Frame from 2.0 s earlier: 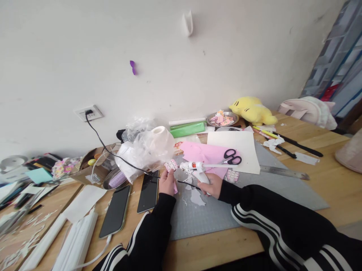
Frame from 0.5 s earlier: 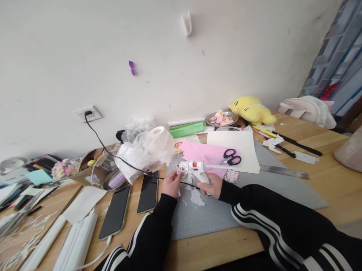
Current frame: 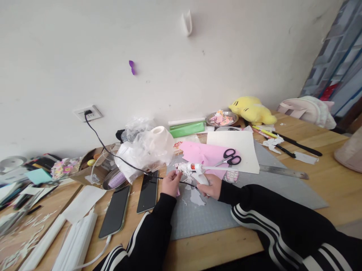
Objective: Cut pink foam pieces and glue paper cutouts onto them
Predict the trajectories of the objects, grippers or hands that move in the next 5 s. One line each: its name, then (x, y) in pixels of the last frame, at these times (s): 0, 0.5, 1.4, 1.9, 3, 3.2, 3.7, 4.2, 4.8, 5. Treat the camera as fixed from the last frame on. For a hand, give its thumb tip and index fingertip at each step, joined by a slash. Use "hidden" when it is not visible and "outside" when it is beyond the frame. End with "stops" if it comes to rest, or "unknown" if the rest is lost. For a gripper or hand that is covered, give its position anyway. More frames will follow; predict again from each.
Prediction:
white hot glue gun: (195, 170) (194, 172) (196, 168) (196, 170) (202, 161) (207, 153) (213, 157) (212, 157) stops
small pink foam square: (178, 192) (177, 192) (177, 192) hidden (178, 193) (178, 195) (179, 241) (161, 258) (177, 211) (178, 210)
pink and white patterned paper cutout: (179, 168) (178, 167) (177, 167) hidden (181, 169) (182, 170) (187, 201) (184, 213) stops
right hand: (197, 187)/(200, 188) (198, 188)/(200, 189) (198, 184)/(195, 182) (198, 187)/(198, 187) (201, 174)/(200, 177) (206, 164)/(208, 172) (209, 165)/(219, 171) (210, 160)/(221, 171) (180, 218)/(182, 213) (182, 207)/(183, 211)

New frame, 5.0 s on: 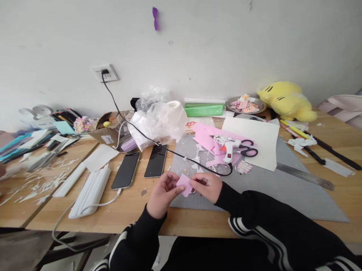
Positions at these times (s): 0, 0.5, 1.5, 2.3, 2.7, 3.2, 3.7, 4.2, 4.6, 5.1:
small pink foam square: (184, 185) (187, 183) (191, 174) (187, 184) (187, 185) (188, 187) stops
left hand: (186, 187)/(178, 180) (186, 183)/(182, 183) (175, 175)/(180, 169) (186, 182)/(180, 183) (185, 183)/(179, 182) (185, 182)/(183, 185) (184, 182)/(181, 187) (180, 185)/(182, 184) (184, 189)/(187, 187) (183, 188)/(186, 185)
right hand: (188, 183)/(188, 187) (188, 178)/(189, 180) (196, 174)/(199, 174) (191, 188)/(189, 187) (188, 180)/(190, 181) (191, 181)/(193, 183) (192, 181)/(195, 183) (196, 183)/(195, 183) (193, 184)/(190, 184) (193, 186)/(190, 183)

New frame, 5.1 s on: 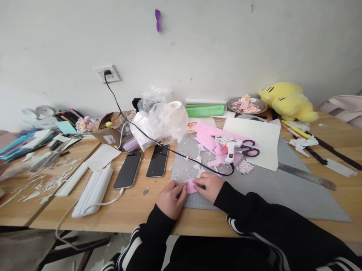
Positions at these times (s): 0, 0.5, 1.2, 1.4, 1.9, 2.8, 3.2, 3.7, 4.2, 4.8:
left hand: (185, 188)/(188, 184) (186, 188)/(187, 182) (187, 190)/(189, 187) (187, 190)/(189, 188) (188, 191)/(190, 189) (191, 197)/(194, 197) (192, 198)/(197, 196) (185, 191)/(183, 202) (186, 189)/(188, 183) (187, 190)/(189, 183)
right hand: (194, 186)/(192, 183) (195, 187)/(192, 182) (195, 186)/(192, 184) (196, 186)/(194, 187) (197, 186)/(195, 188) (198, 195)/(198, 199) (201, 187)/(201, 191) (200, 186)/(201, 190) (197, 187)/(195, 188) (196, 186)/(194, 186)

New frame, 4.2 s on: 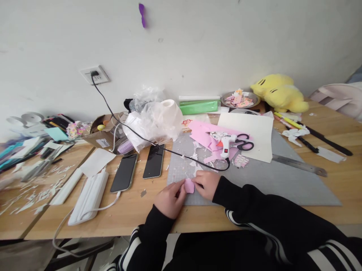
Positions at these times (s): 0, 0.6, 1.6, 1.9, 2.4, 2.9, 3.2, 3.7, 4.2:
small pink foam square: (189, 186) (190, 186) (189, 187) (188, 186) (188, 186) (194, 156) (201, 149) (201, 152) (200, 155)
left hand: (183, 187)/(186, 181) (184, 188)/(186, 181) (183, 186)/(184, 182) (184, 185)/(180, 181) (185, 188)/(182, 184) (199, 159)/(195, 156) (206, 153)/(204, 157) (207, 156)/(205, 159) (206, 155)/(204, 160)
right hand: (194, 184)/(192, 185) (193, 184)/(191, 184) (195, 183)/(194, 185) (192, 185)/(191, 181) (192, 186)/(191, 181) (201, 161)/(202, 164) (207, 155)/(208, 157) (207, 153)/(207, 153) (210, 152)/(211, 155)

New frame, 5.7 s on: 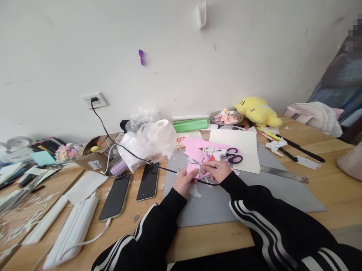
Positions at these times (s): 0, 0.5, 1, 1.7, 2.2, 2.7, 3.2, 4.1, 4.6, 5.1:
left hand: (198, 169)/(198, 173) (200, 171)/(199, 174) (200, 171)/(198, 176) (199, 169)/(196, 170) (200, 174)/(194, 171) (199, 177)/(196, 171) (198, 170)/(195, 165) (199, 170)/(196, 168) (200, 172)/(197, 170) (194, 167)/(191, 168)
right hand: (202, 167)/(199, 167) (202, 169)/(202, 171) (214, 158)/(213, 161) (206, 165)/(204, 167) (204, 169)/(204, 174) (200, 169)/(202, 175) (202, 168)/(201, 171) (201, 170)/(201, 170) stops

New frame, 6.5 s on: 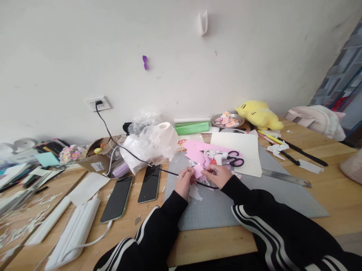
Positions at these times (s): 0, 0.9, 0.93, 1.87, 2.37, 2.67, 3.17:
white hot glue gun: (218, 157) (215, 140) (215, 140) (83, 170) (64, 197) (68, 195) (75, 195)
small pink foam square: (197, 171) (210, 191) (210, 191) (207, 191) stops
left hand: (194, 171)/(194, 175) (206, 191)/(208, 194) (206, 191)/(208, 193) (105, 168)/(113, 174) (73, 183)/(69, 195) (83, 183)/(66, 201) (169, 176)/(166, 181)
right hand: (202, 171)/(207, 176) (215, 153)/(215, 158) (215, 153)/(215, 157) (204, 177)/(198, 165) (203, 180)/(198, 179) (204, 179)/(200, 180) (211, 180)/(215, 181)

